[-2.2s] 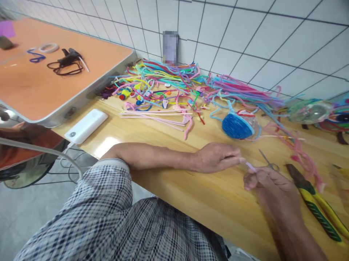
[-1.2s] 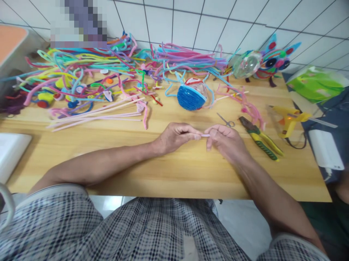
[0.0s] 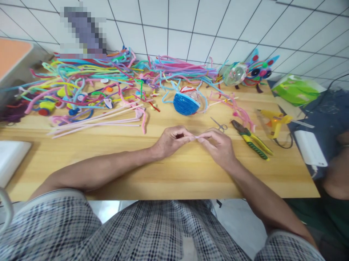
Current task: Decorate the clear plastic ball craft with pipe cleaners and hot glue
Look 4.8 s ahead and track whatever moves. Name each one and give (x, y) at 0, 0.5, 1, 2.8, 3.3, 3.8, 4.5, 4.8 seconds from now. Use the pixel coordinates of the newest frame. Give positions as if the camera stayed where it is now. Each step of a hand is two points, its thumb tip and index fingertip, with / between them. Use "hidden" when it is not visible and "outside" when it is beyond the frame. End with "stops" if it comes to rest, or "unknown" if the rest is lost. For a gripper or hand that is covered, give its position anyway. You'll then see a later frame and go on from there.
short pale pink pipe cleaner: (196, 137) (196, 137) (200, 132) (206, 136) stops
clear plastic ball craft with blue ears: (188, 102) (188, 102) (188, 102) (189, 105) (189, 114) (193, 122) stops
left hand: (198, 139)/(193, 142) (198, 139)/(193, 142) (196, 132)/(188, 138) (192, 109)/(179, 94) (192, 130)/(181, 104) (191, 124)/(187, 111) stops
right hand: (198, 138)/(197, 140) (198, 137)/(196, 140) (206, 132)/(204, 134) (205, 107)/(203, 111) (214, 124)/(219, 117) (204, 135)/(204, 126) (200, 137)/(202, 127) (200, 137)/(202, 127)

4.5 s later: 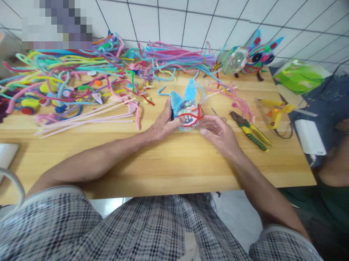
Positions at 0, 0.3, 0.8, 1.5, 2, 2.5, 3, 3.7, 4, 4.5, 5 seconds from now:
short pale pink pipe cleaner: (202, 130) (202, 130) (202, 130) (202, 130) (213, 123) (193, 119) stops
right hand: (198, 130)/(200, 120) (197, 131)/(200, 120) (196, 130)/(200, 120) (204, 128)/(205, 127) (216, 126)/(214, 125) (196, 120)/(189, 121) (196, 118)/(189, 119) (196, 119)/(189, 119) (194, 119)/(191, 118) (197, 120)/(193, 122) (200, 119)/(192, 118)

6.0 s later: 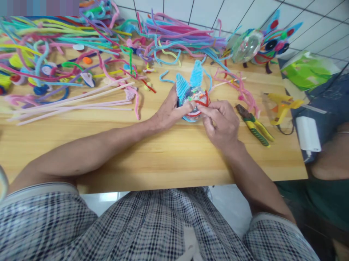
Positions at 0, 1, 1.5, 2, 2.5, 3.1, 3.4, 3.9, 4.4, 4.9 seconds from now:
right hand: (205, 113)/(194, 107) (207, 114)/(194, 107) (206, 113)/(196, 107) (207, 112)/(198, 107) (208, 109)/(203, 103) (209, 112)/(199, 107) stops

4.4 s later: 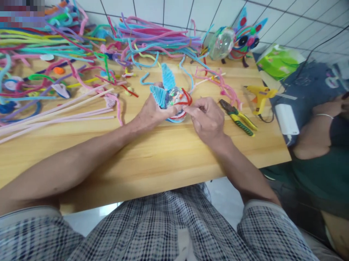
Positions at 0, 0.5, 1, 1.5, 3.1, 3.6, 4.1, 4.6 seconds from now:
short pale pink pipe cleaner: (182, 106) (182, 106) (184, 108) (182, 109) (186, 109) (188, 108) (178, 115) (177, 118)
clear plastic ball craft with blue ears: (177, 104) (175, 104) (175, 104) (175, 104) hidden (176, 107) (169, 114) (170, 115)
right hand: (191, 109)/(182, 109) (190, 109)/(182, 107) (189, 111)/(180, 108) (185, 111)/(179, 110) (187, 109)/(185, 108) (188, 108)/(185, 108) (183, 115)/(176, 116) (180, 120)/(175, 118)

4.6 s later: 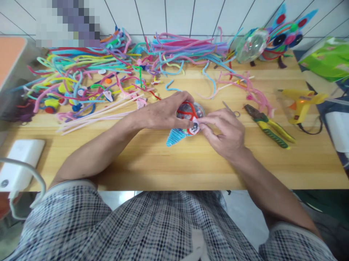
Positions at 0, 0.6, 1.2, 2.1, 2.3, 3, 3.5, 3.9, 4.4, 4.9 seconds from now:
left hand: (193, 125)/(192, 108) (192, 125)/(192, 107) (192, 122)/(191, 106) (191, 114)/(187, 104) (190, 113)/(185, 104) (194, 111)/(184, 104) (192, 114)/(185, 103) (193, 117)/(186, 103) (194, 118)/(188, 102) (194, 124)/(190, 102)
right hand: (200, 123)/(195, 122) (200, 127)/(196, 128) (202, 127)/(193, 126) (202, 125)/(195, 124) (202, 126)/(194, 121) (201, 125)/(193, 119) (200, 126)/(193, 119) (202, 127)/(194, 118) (203, 129)/(194, 117) (204, 133)/(190, 125)

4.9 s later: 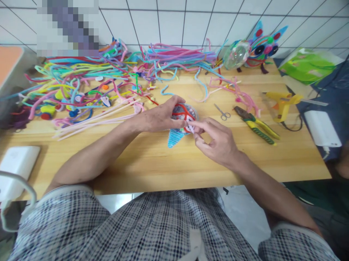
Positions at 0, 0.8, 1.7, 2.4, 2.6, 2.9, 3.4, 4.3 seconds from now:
short pale pink pipe cleaner: (191, 125) (198, 133) (199, 136) (198, 139) stops
yellow hot glue gun: (284, 100) hidden (227, 130) (220, 136) (219, 136) (219, 134) stops
left hand: (189, 125)/(185, 105) (187, 128)/(189, 108) (185, 132)/(192, 110) stops

